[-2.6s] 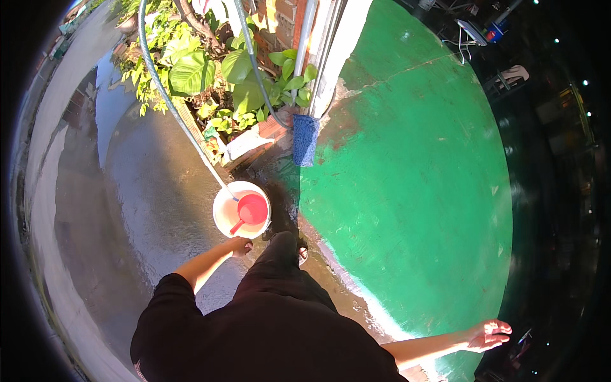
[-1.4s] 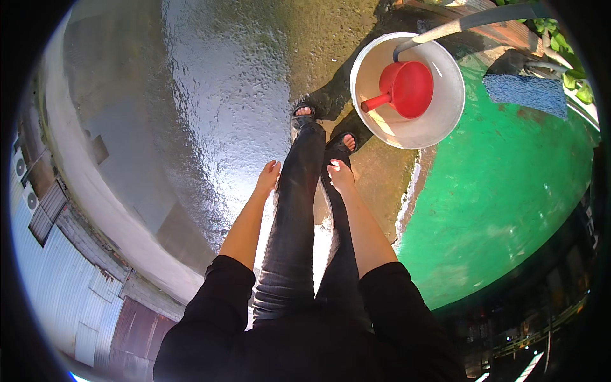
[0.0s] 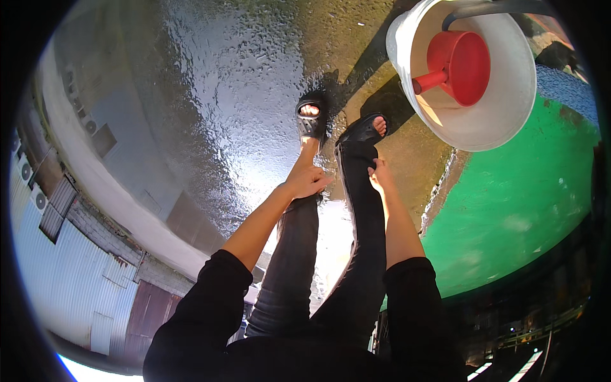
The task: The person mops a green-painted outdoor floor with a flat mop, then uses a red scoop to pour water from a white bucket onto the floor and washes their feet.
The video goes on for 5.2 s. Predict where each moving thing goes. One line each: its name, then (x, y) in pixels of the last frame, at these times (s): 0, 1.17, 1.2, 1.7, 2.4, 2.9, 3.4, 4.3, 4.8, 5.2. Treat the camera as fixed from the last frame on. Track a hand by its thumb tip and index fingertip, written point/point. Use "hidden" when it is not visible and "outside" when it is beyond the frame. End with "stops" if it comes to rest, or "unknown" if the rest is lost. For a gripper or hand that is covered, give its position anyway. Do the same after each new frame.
red plastic water scoop: (458, 68) (458, 68) (458, 68) (458, 68) (461, 72) (429, 65) (451, 73) (356, 148) (383, 157) (405, 166)
left hand: (330, 181)/(318, 188) (337, 181)/(340, 167) (335, 179)/(338, 165) (321, 181)/(327, 160) (319, 209)/(317, 202) (327, 211)/(326, 205) (315, 214)/(313, 208) (314, 217)/(315, 210) (315, 210)/(315, 203) (309, 218)/(310, 209)
right hand: (369, 169)/(376, 160) (376, 185)/(370, 186) (370, 180)/(365, 180) (366, 178)/(367, 176) (445, 77)/(436, 75) (430, 99)/(441, 98) (486, 160)/(483, 137) (354, 197)/(363, 186) (378, 212)/(391, 195) (390, 234)/(406, 225)

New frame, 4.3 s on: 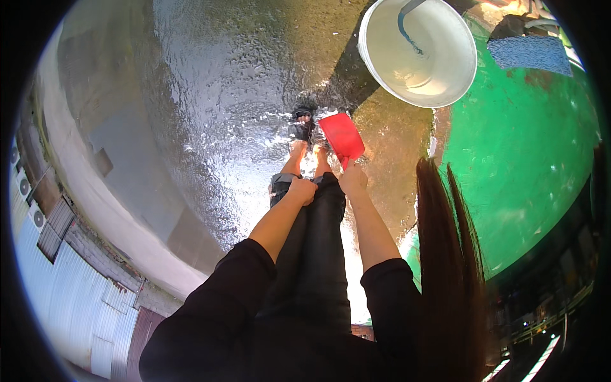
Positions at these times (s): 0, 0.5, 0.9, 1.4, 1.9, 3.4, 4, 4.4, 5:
red plastic water scoop: (342, 137) (365, 142) (386, 147) (428, 177) (450, 56) (416, 81) (335, 118) (339, 101) (323, 106)
left hand: (310, 198)/(311, 193) (310, 192)/(310, 186) (305, 201)/(306, 194) (295, 179)/(299, 174) (285, 178)/(288, 175) (245, 154)/(245, 156) (240, 151)/(243, 154) (233, 154)/(238, 156) (224, 173)/(229, 174)
right hand: (344, 175)/(351, 164) (368, 185)/(376, 167) (382, 205)/(396, 194) (412, 199)/(429, 200) (436, 111)/(452, 104) (452, 157)/(451, 130) (359, 155)/(357, 135) (371, 142)/(370, 120) (338, 147)/(337, 130)

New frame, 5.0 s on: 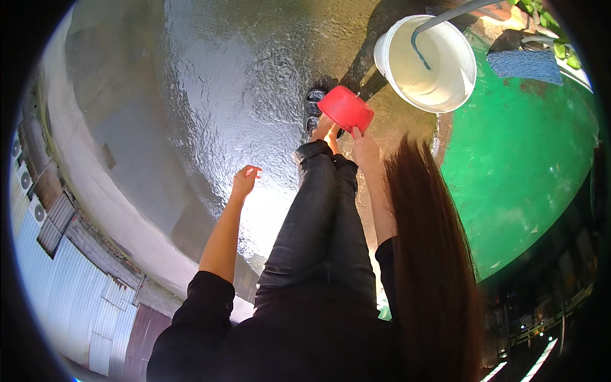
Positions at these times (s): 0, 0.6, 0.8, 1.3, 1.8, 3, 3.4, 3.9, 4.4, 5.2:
red plastic water scoop: (346, 108) (378, 116) (376, 124) (383, 128) (368, 161) (408, 131) (460, 102) (396, 56) (419, 74) (375, 104)
left hand: (256, 165)/(260, 166) (258, 179)/(262, 180) (245, 182)/(250, 183) (223, 178)/(228, 179) (212, 187)/(218, 186) (211, 194)/(217, 190) (231, 162)/(237, 158) (232, 224)/(237, 223) (247, 183)/(252, 182) (265, 157)/(268, 155)
right hand: (358, 143)/(357, 128) (383, 160)/(386, 140) (380, 165)/(386, 145) (375, 176)/(389, 158) (367, 196)/(378, 181) (394, 194)/(413, 178) (443, 156)/(457, 141) (397, 77)/(400, 70) (463, 114)/(448, 91) (393, 149)/(394, 134)

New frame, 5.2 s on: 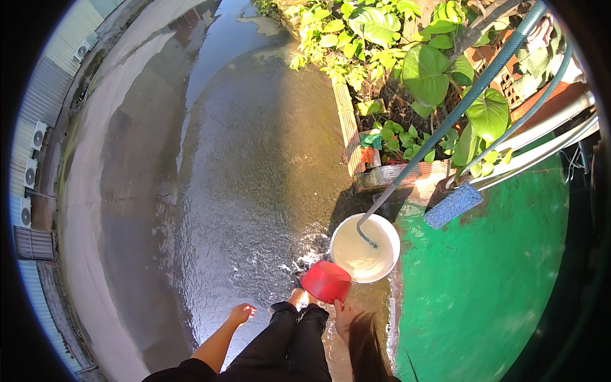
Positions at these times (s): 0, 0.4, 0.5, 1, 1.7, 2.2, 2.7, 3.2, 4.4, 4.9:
red plastic water scoop: (327, 282) (373, 241) (372, 239) (348, 235) (313, 257) (298, 277) (289, 272) (263, 265) (374, 262) (348, 252)
left hand: (252, 308)/(254, 309) (252, 311)/(255, 312) (248, 315)/(251, 315) (222, 309)/(225, 311) (192, 272)/(195, 274) (191, 273)/(194, 275) (195, 283)/(197, 285) (199, 292)/(201, 294) (218, 277)/(221, 278) (200, 266)/(202, 269)
right hand: (338, 309)/(340, 300) (370, 282)/(374, 268) (368, 271)/(373, 263) (365, 265)/(365, 255) (350, 309)/(357, 294) (325, 305)/(331, 295) (316, 306)/(315, 292) (250, 286)/(256, 280) (350, 271)/(365, 270) (312, 289)/(326, 287)

